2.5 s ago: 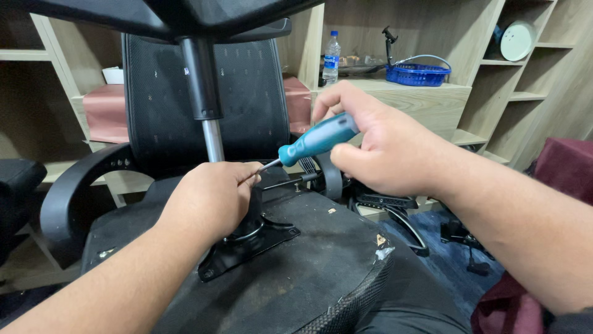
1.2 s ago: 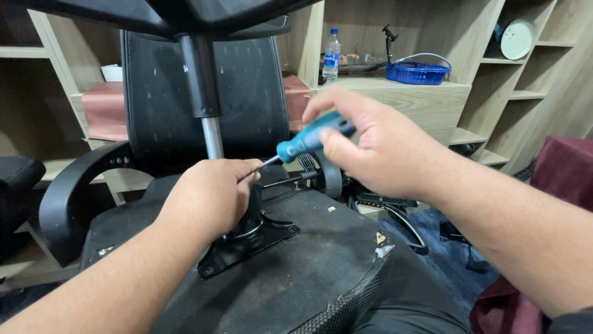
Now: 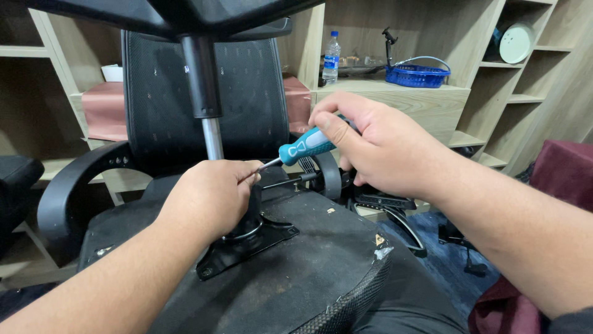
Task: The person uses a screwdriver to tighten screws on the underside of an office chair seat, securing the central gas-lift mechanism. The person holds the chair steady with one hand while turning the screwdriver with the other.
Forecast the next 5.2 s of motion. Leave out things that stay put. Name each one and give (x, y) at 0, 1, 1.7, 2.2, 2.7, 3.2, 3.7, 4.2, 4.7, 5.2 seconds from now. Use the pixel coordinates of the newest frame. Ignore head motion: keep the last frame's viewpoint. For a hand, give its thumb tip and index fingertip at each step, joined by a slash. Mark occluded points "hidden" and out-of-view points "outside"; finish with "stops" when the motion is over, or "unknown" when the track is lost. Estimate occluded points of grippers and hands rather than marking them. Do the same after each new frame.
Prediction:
right hand: (322, 128)/(316, 128) (330, 143)/(313, 110) (326, 140)/(316, 108) (319, 147)/(308, 108) (318, 125)/(316, 123) (313, 145)/(313, 116) (324, 145)/(312, 116) (320, 132)/(318, 120) (321, 137)/(318, 117) (331, 142)/(314, 105)

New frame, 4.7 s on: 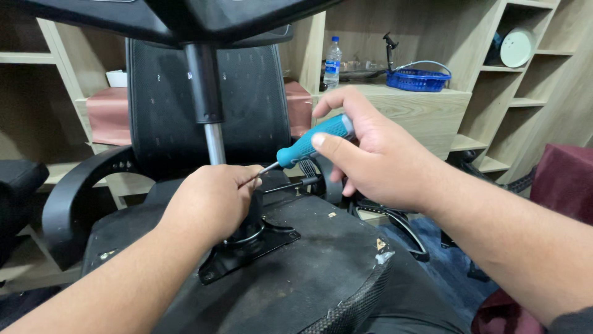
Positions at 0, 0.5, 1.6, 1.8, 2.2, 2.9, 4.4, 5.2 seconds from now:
left hand: (256, 178)/(265, 180) (255, 179)/(262, 180) (254, 183)/(265, 182) (257, 182)/(266, 178) (253, 180)/(266, 181) (142, 230)/(114, 210) (152, 210)/(137, 204) (269, 199)/(262, 140)
right hand: (322, 143)/(319, 123) (332, 148)/(316, 111) (334, 145)/(316, 117) (324, 129)/(318, 134) (310, 138)/(308, 113) (320, 119)/(314, 122) (323, 126)/(324, 106) (302, 124)/(311, 102)

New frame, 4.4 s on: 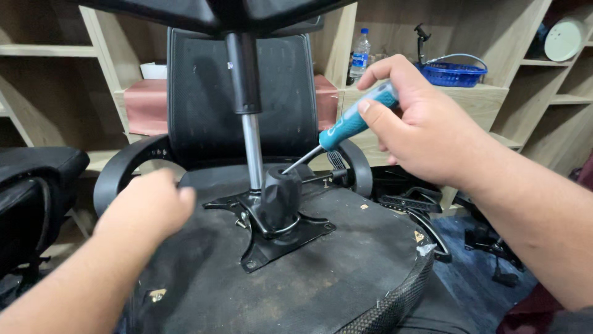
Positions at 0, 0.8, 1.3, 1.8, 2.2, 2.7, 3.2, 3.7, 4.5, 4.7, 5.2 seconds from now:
left hand: (189, 196)/(174, 189) (307, 188)/(301, 129) (298, 177)/(310, 148) (287, 180)/(302, 163) (288, 177)/(302, 159) (290, 177)/(304, 158) (289, 180)/(300, 154) stops
right hand: (368, 115)/(368, 94) (351, 111)/(359, 89) (363, 102)/(370, 97) (358, 105)/(354, 98) (365, 121)/(360, 78) (368, 120)/(355, 90) (372, 121)/(360, 90) (374, 121)/(359, 101) (373, 119)/(366, 99) (364, 101)/(361, 106) (361, 107)/(360, 108)

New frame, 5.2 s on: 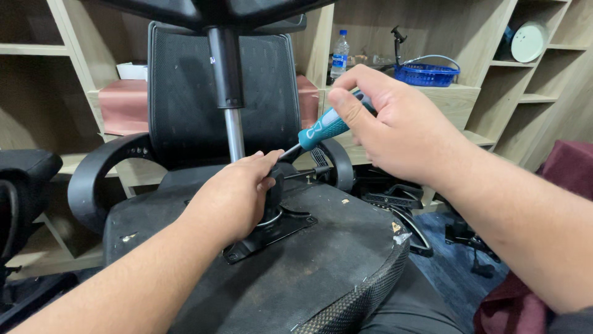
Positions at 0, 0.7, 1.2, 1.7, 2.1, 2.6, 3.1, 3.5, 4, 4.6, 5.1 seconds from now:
right hand: (333, 102)/(334, 104) (351, 126)/(325, 94) (356, 124)/(338, 97) (343, 113)/(333, 116) (336, 116)/(337, 107) (338, 119)/(335, 92) (339, 121)/(332, 78) (350, 122)/(340, 82) (343, 110)/(332, 102) (342, 116)/(334, 109) (334, 94)/(328, 103)

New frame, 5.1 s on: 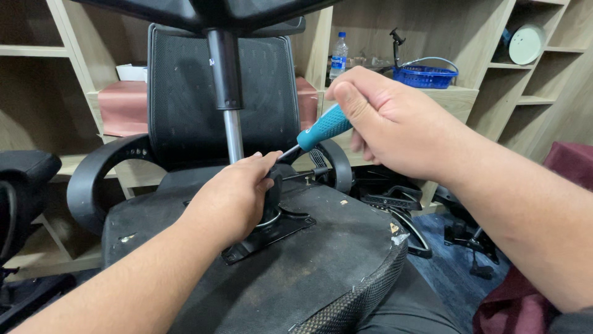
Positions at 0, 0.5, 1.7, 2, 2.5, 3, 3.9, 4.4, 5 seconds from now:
right hand: (333, 95)/(327, 103) (341, 119)/(339, 94) (340, 94)/(331, 116) (350, 140)/(325, 90) (342, 125)/(318, 85) (349, 125)/(310, 93) (351, 129)/(332, 87) (341, 130)/(321, 88) (333, 128)/(323, 107)

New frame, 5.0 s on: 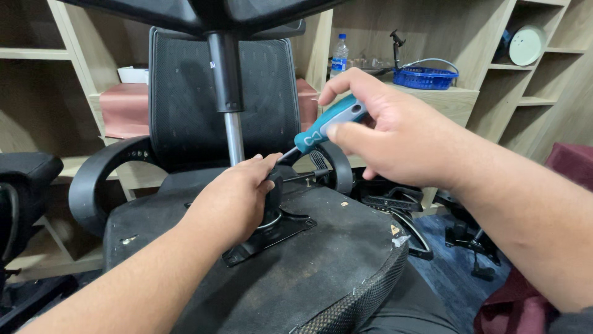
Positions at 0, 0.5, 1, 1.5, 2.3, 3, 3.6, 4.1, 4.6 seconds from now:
right hand: (332, 131)/(322, 110) (342, 111)/(339, 114) (332, 122)/(332, 117) (354, 135)/(334, 100) (343, 129)/(329, 108) (344, 129)/(331, 102) (338, 108)/(334, 124) (334, 112)/(333, 115) (341, 118)/(333, 120)

